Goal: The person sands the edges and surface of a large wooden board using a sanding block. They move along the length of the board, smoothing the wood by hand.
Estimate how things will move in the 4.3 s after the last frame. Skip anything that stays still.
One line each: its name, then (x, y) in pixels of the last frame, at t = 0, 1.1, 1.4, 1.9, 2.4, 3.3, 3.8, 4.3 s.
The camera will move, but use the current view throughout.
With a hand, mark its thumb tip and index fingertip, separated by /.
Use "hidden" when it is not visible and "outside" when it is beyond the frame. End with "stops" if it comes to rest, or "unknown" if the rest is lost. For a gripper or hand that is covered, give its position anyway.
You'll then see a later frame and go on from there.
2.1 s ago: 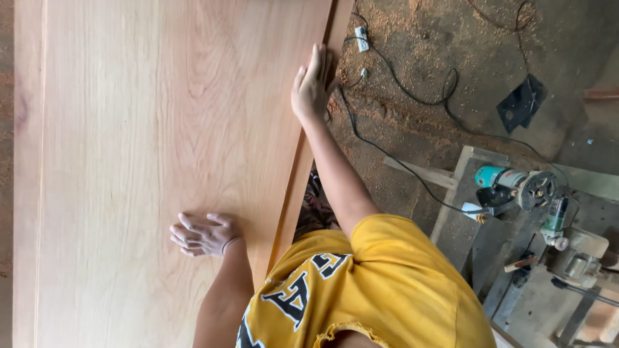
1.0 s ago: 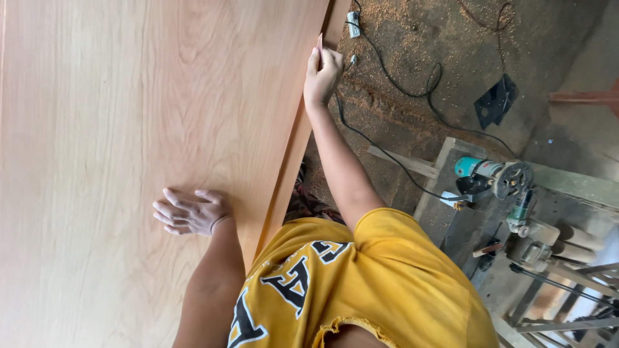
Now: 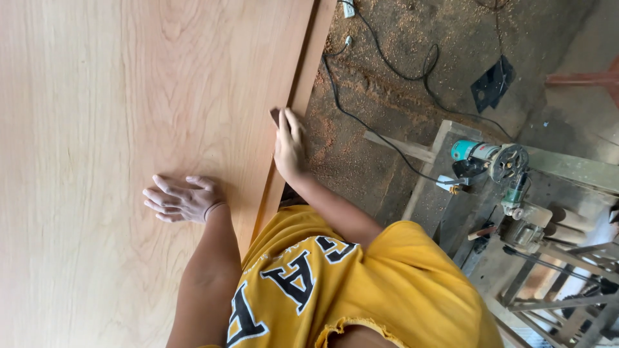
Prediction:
folded reddish-brown sandpaper: (277, 117) (299, 15) (310, 35) (312, 31) (307, 42) outside outside outside
right hand: (279, 129)/(280, 110) (296, 20)/(303, 9) (310, 38)/(324, 24) (308, 31)/(316, 14) (303, 47)/(312, 28) outside outside outside

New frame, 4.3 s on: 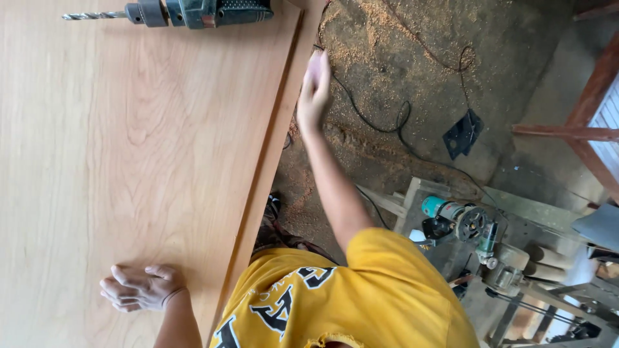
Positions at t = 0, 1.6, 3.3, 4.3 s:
folded reddish-brown sandpaper: (314, 68) (273, 158) (167, 329) hidden
left hand: (145, 267)/(115, 268) (154, 265)/(122, 267) (171, 339)/(143, 328) unknown
right hand: (308, 73)/(325, 53) (262, 160)/(272, 141) (195, 326)/(169, 326) (336, 338)/(333, 329)

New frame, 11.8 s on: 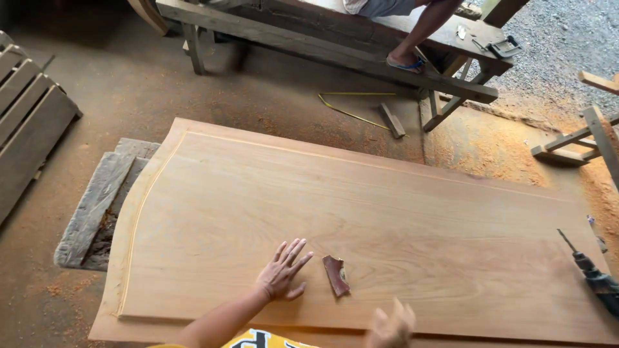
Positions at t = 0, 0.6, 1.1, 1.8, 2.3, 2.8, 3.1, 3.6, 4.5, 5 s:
folded reddish-brown sandpaper: (336, 276) (414, 271) (395, 300) (488, 288) (468, 298) (464, 281) (352, 245) (331, 232) (317, 221) (245, 206)
left hand: (306, 286)/(313, 252) (307, 282)/(309, 251) (292, 259)/(281, 231) (300, 252)/(290, 224) (354, 254)/(351, 232) (342, 235)/(339, 220) (340, 237)/(339, 223) (340, 240)/(340, 226) (338, 255)/(329, 224) (295, 206)/(254, 195)
right hand: (364, 295)/(379, 283) (417, 273)/(427, 257) (397, 306)/(397, 285) (480, 286)/(499, 291) (441, 286)/(457, 280) (452, 272)/(470, 277) (344, 260)/(360, 242) (328, 243)/(330, 220) (410, 228)/(407, 219) (410, 228)/(406, 220)

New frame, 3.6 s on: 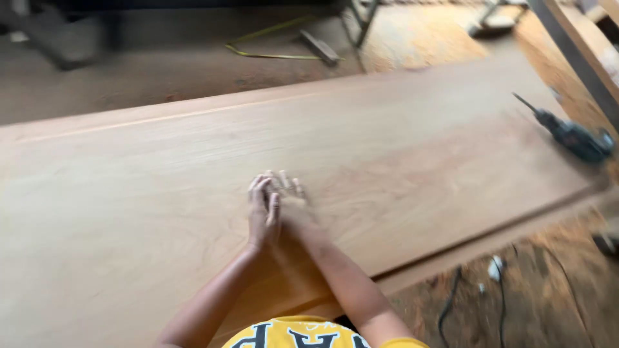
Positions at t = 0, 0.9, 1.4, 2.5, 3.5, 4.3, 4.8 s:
folded reddish-brown sandpaper: (268, 191) (245, 184) (144, 200) (284, 176) (313, 172) (442, 214) (426, 183)
left hand: (280, 197)/(274, 180) (286, 214)/(261, 182) (214, 176)/(151, 183) (310, 204)/(285, 167) (325, 172)/(305, 142) (336, 174)/(326, 151) (307, 168)/(309, 156)
right hand: (269, 206)/(262, 178) (362, 152)/(355, 143) (360, 152)/(354, 145) (366, 152)/(361, 142) (326, 179)/(327, 158) (395, 215)/(408, 199) (413, 189)/(433, 177)

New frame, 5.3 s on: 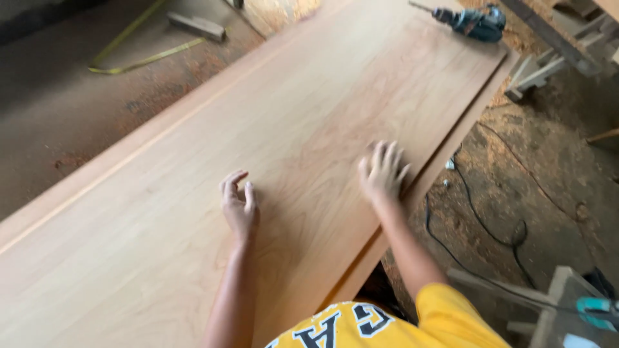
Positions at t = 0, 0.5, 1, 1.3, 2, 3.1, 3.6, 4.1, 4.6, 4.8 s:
folded reddish-brown sandpaper: (379, 153) (382, 142) (347, 154) (337, 148) (324, 151) (276, 187) (286, 167) (266, 186) (261, 183) (315, 125)
left hand: (247, 183)/(245, 173) (248, 185)/(246, 173) (250, 182)/(248, 171) (250, 182)/(248, 171) (247, 183)/(246, 171) (245, 185)/(245, 174) (247, 187)/(246, 176) (249, 188)/(247, 178) (232, 185)/(240, 175) (235, 187)/(244, 177)
right hand: (359, 162)/(376, 142) (363, 151)/(381, 135) (331, 173)/(337, 149) (324, 173)/(327, 149) (310, 175)/(317, 151) (276, 205)/(268, 181) (287, 181)/(282, 158) (271, 200)/(263, 179) (274, 196)/(262, 175) (301, 151)/(299, 129)

